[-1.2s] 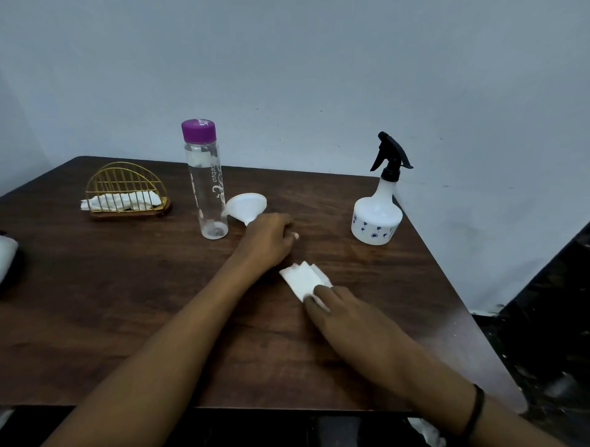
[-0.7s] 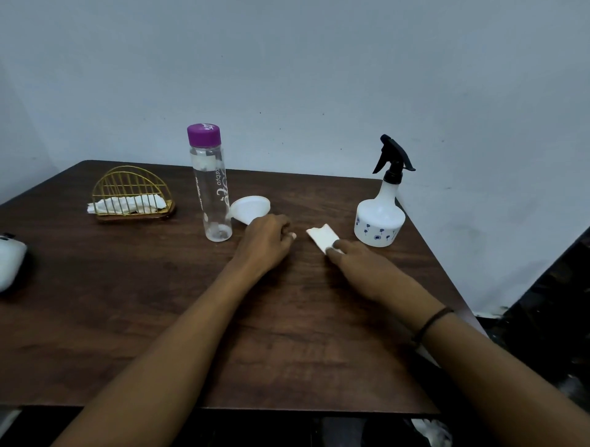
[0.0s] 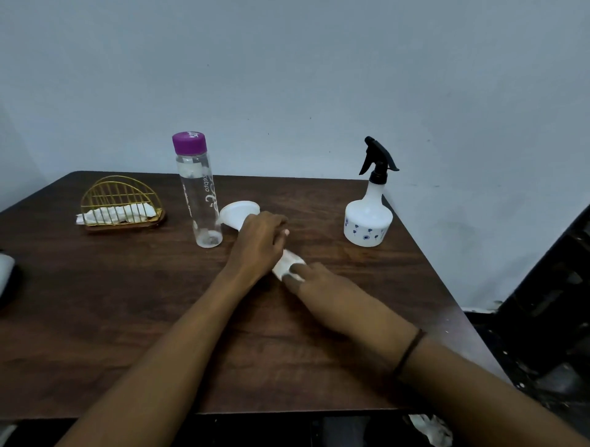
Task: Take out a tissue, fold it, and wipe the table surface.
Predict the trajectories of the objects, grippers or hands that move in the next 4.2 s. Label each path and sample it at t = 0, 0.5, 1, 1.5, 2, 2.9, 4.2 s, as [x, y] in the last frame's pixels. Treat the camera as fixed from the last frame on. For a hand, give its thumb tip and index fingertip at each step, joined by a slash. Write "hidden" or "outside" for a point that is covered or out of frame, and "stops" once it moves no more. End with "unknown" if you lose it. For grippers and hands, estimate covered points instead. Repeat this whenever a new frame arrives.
folded white tissue: [289, 266] [343, 261] [331, 309] [334, 305] [336, 304] [407, 270] [506, 366]
left hand: [282, 229]/[284, 221] [297, 241]/[294, 234] [320, 273]/[303, 272] [322, 266]/[313, 266] [324, 262]/[321, 257] [380, 248]/[383, 228] [503, 327]/[506, 317]
right hand: [304, 289]/[288, 269] [350, 294]/[338, 271] [346, 298]/[341, 280] [347, 319]/[352, 295] [350, 318]/[354, 285] [431, 280]/[433, 262] [529, 374]/[523, 364]

